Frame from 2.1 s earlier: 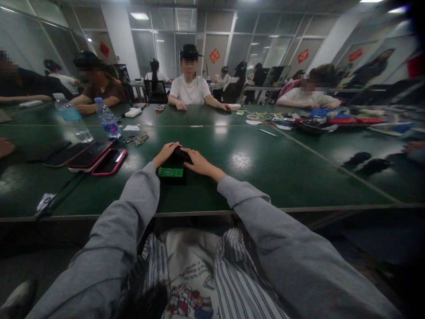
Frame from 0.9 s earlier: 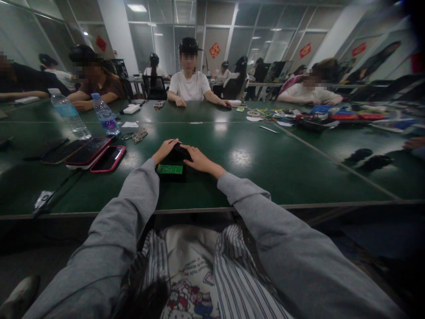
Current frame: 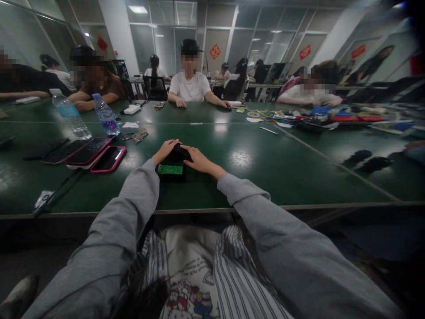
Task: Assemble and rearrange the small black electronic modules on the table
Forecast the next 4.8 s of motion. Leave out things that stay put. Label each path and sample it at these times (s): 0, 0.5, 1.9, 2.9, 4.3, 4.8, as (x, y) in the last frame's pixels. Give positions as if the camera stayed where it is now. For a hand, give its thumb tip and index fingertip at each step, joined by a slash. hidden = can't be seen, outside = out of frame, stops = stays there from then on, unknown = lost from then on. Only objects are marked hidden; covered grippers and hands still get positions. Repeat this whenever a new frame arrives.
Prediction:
plain black box module: (178, 153) (178, 154) (179, 154) (185, 150) (218, 140) (218, 140)
right hand: (185, 161)/(181, 146) (186, 161)/(181, 146) (185, 161)/(181, 146) (189, 157)/(187, 145) (198, 137)/(197, 135) (174, 178)/(169, 166)

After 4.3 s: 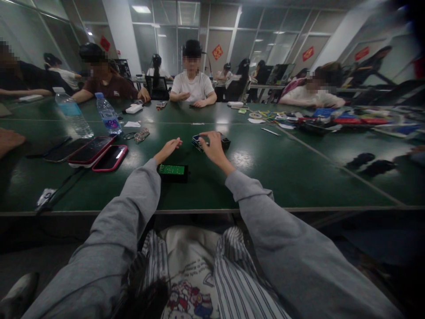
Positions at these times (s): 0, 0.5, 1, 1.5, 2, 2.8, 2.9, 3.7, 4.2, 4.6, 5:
black module with green circuit board: (173, 173) (172, 172) (180, 157) (179, 158) (177, 157) (177, 158) (177, 158) (177, 158) (178, 158) (187, 152) (191, 150)
left hand: (179, 138)/(183, 143) (180, 138)/(183, 143) (181, 139)/(183, 144) (181, 140)/(183, 145) (183, 142)/(184, 146) (183, 144)/(185, 147) (183, 143)/(184, 147) (184, 145)/(185, 147) (184, 145)/(184, 147) (184, 140)/(186, 143) (192, 148)/(192, 145)
right hand: (200, 138)/(199, 135) (175, 178)/(171, 166) (187, 157)/(188, 148) (184, 160)/(183, 152) (185, 159)/(184, 152) (186, 158)/(184, 152) (186, 158)/(183, 152) (186, 158)/(183, 153) (187, 157)/(184, 152) (195, 151)/(194, 145) (201, 149)/(200, 142)

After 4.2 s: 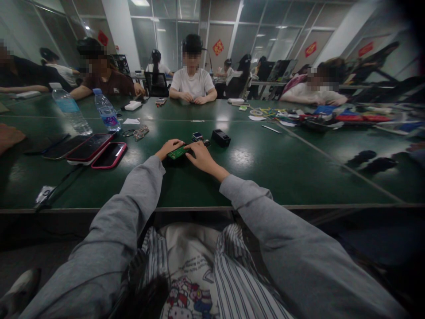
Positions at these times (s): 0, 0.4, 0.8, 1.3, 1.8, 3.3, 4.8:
black module with green circuit board: (178, 155) (187, 149) (191, 147) stops
left hand: (184, 143)/(184, 145) (184, 137)/(186, 140) (192, 145)/(192, 142) (191, 147)/(182, 146) (191, 146)/(187, 142) (195, 149)/(193, 144) (198, 145)/(193, 142)
right hand: (187, 154)/(184, 149) (195, 149)/(194, 143) (201, 146)/(200, 139) (205, 145)/(199, 139) (204, 146)/(201, 139) (198, 148)/(192, 139) (192, 151)/(192, 134)

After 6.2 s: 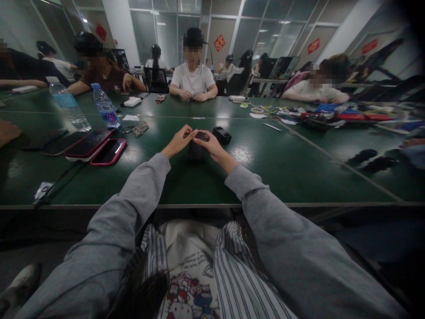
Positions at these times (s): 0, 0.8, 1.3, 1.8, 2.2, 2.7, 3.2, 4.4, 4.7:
left hand: (197, 131)/(192, 135) (197, 131)/(192, 136) (197, 131)/(193, 137) (197, 132)/(193, 137) (196, 133)/(193, 138) (196, 133)/(194, 140) (195, 136)/(192, 144) stops
right hand: (194, 139)/(196, 132) (195, 137)/(197, 133) (197, 136)/(198, 133) (196, 136)/(198, 133) (195, 136)/(198, 136) (196, 136)/(199, 137) (195, 137)/(197, 139) stops

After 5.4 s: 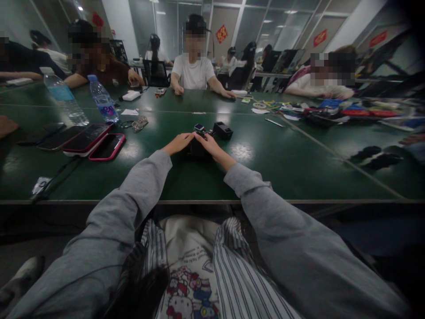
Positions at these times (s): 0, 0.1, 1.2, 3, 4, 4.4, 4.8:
left hand: (195, 134)/(194, 142) (194, 134)/(195, 142) (195, 133)/(194, 141) (194, 134)/(196, 141) (197, 128)/(197, 133) stops
right hand: (195, 133)/(195, 136) (195, 133)/(194, 135) (195, 134)/(194, 135) (194, 133)/(193, 134) (197, 130)/(200, 124) stops

